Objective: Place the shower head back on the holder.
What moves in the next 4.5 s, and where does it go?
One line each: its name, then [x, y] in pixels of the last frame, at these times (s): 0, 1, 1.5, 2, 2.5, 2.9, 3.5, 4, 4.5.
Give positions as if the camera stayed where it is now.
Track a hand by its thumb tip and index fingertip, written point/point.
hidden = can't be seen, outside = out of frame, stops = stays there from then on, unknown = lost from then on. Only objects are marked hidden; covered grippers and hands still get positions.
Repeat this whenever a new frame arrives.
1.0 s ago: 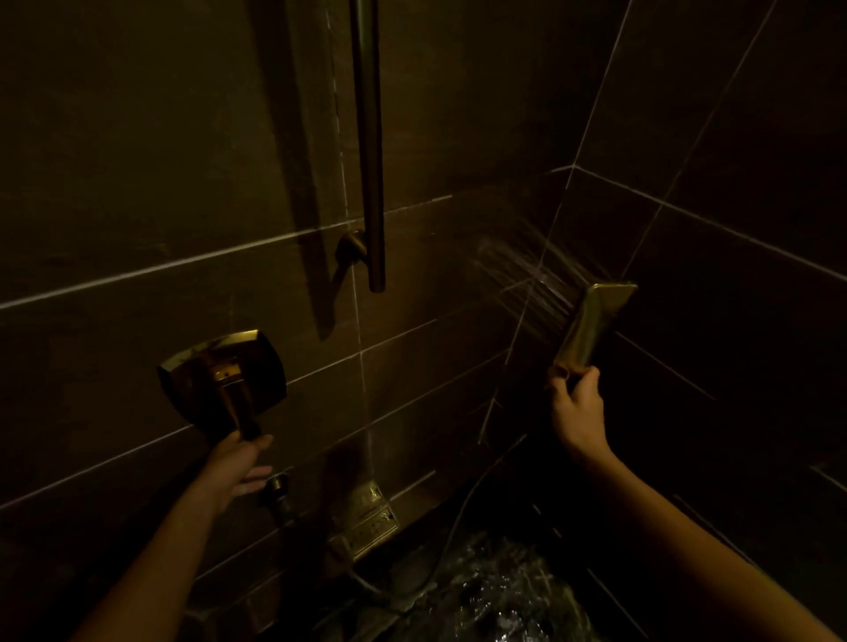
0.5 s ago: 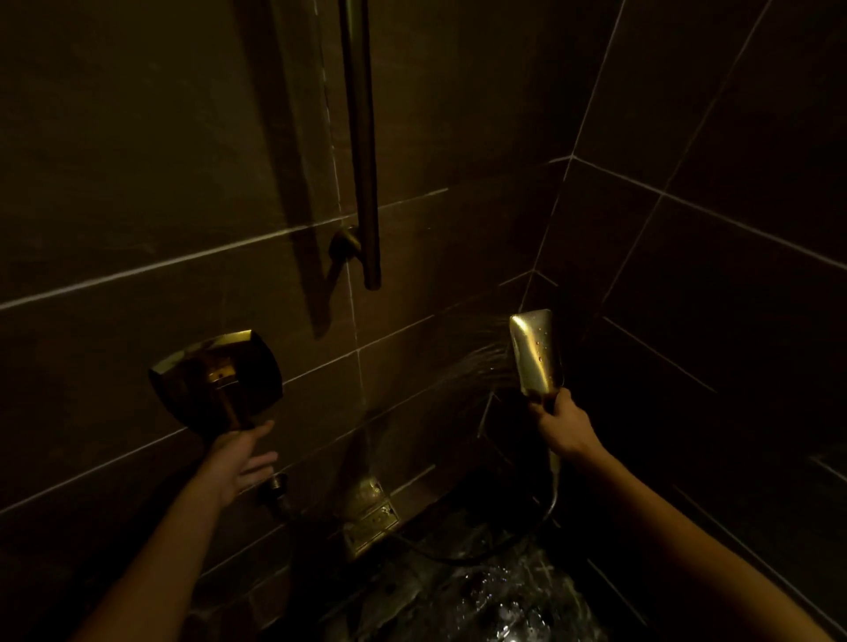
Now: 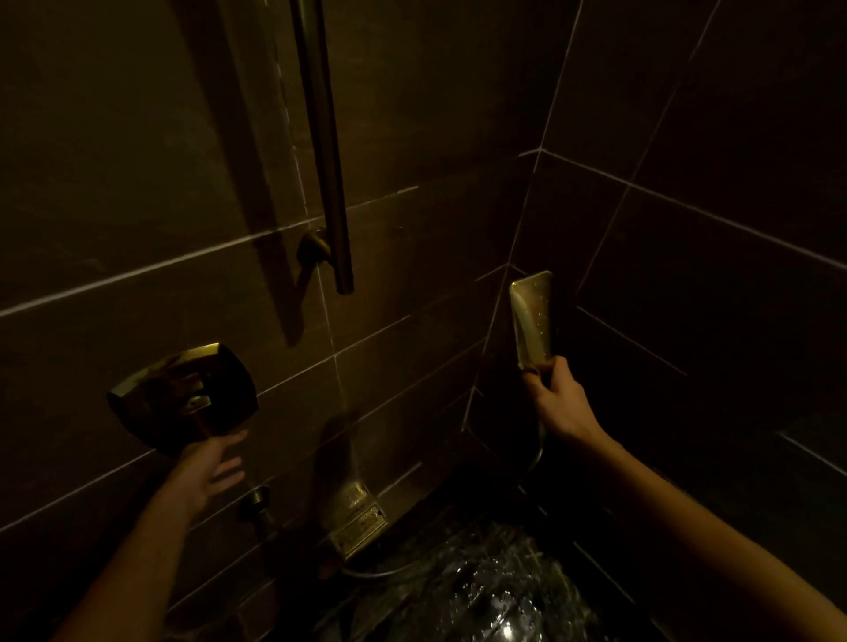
handheld metal shower head: [533, 328] [605, 306] [689, 233] [673, 154] [598, 54] outside outside hidden hidden
brass faucet lever: [200, 418] [222, 418] [222, 418] [222, 418] [222, 418] hidden hidden hidden hidden
left hand: [240, 438]/[231, 430] [496, 413]/[497, 392] [645, 357]/[641, 345] [620, 296]/[637, 274] [557, 219]/[561, 213] outside outside outside outside
right hand: [527, 371]/[533, 364] [560, 355]/[566, 340] [632, 294]/[653, 283] [638, 238]/[629, 213] [568, 144]/[556, 137] [517, 8]/[494, 8] outside outside outside

